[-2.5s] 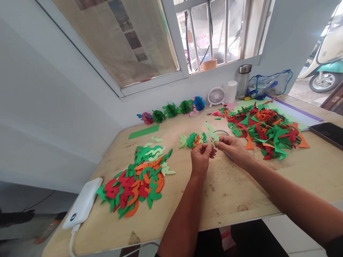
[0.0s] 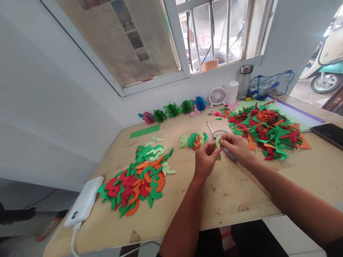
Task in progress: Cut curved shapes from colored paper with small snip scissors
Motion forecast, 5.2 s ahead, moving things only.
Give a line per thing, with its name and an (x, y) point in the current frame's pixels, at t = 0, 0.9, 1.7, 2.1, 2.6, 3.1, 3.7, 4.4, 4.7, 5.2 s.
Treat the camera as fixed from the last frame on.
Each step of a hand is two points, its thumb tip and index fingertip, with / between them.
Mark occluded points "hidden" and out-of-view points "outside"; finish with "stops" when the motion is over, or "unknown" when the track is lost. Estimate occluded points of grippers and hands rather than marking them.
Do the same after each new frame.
light green curved paper cutout: (218, 143) (210, 150) (224, 155) (228, 157) stops
left hand: (223, 148)/(220, 146) (214, 144)/(210, 147) (222, 154)/(222, 155) (225, 158)/(227, 159) stops
right hand: (220, 142)/(220, 145) (227, 134)/(226, 137) (225, 142)/(222, 141) (225, 142)/(222, 142) (225, 142)/(221, 142) (225, 144)/(222, 143) (225, 141)/(224, 143) stops

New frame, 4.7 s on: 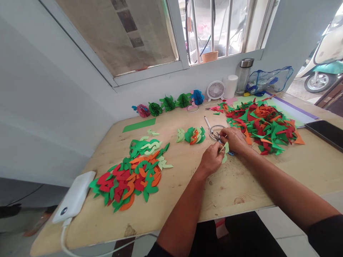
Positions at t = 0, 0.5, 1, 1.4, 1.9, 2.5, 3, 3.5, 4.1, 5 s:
light green curved paper cutout: (226, 151) (226, 151) (225, 152) (211, 145) (210, 143) (213, 146) stops
left hand: (222, 153)/(223, 154) (222, 153)/(223, 154) (222, 153)/(223, 154) (212, 140)/(209, 143) (211, 138)/(208, 142) (215, 140)/(214, 139) (218, 140)/(215, 141) (217, 138)/(214, 142) (218, 139)/(215, 143) (217, 139)/(216, 145)
right hand: (222, 137)/(221, 138) (222, 137)/(222, 139) (224, 134)/(224, 137) (219, 134)/(221, 134) (213, 140)/(215, 142) (214, 138)/(216, 140) stops

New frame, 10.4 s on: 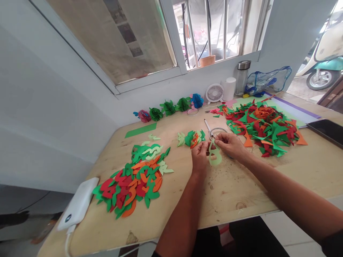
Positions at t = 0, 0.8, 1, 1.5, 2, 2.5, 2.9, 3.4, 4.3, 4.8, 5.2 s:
light green curved paper cutout: (215, 155) (211, 156) (212, 156) (225, 152) (225, 154) (224, 161) stops
left hand: (211, 140)/(214, 146) (210, 142)/(206, 146) (212, 142)/(208, 147) (224, 153)/(223, 157) (226, 154)/(223, 157) (226, 153)/(223, 156) (224, 153)/(222, 156) stops
right hand: (216, 142)/(217, 145) (224, 134)/(224, 137) (226, 136)/(224, 137) (223, 139)/(220, 140) (223, 139)/(219, 140) (223, 140)/(220, 141) (223, 139)/(220, 139) (222, 140)/(221, 142) (222, 138)/(221, 139) stops

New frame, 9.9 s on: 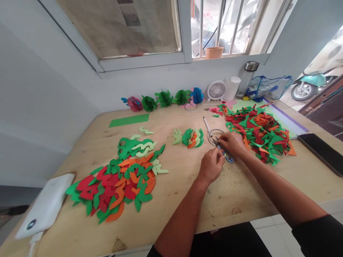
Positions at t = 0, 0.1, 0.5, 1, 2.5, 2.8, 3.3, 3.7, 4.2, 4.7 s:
right hand: (219, 141)/(219, 143) (219, 140)/(219, 142) (219, 139)/(220, 143) (218, 140)/(218, 142) (219, 139)/(220, 143) (218, 138)/(220, 143) (219, 138)/(221, 141) (224, 132)/(223, 136) (225, 129)/(224, 133) (229, 125)/(227, 131)

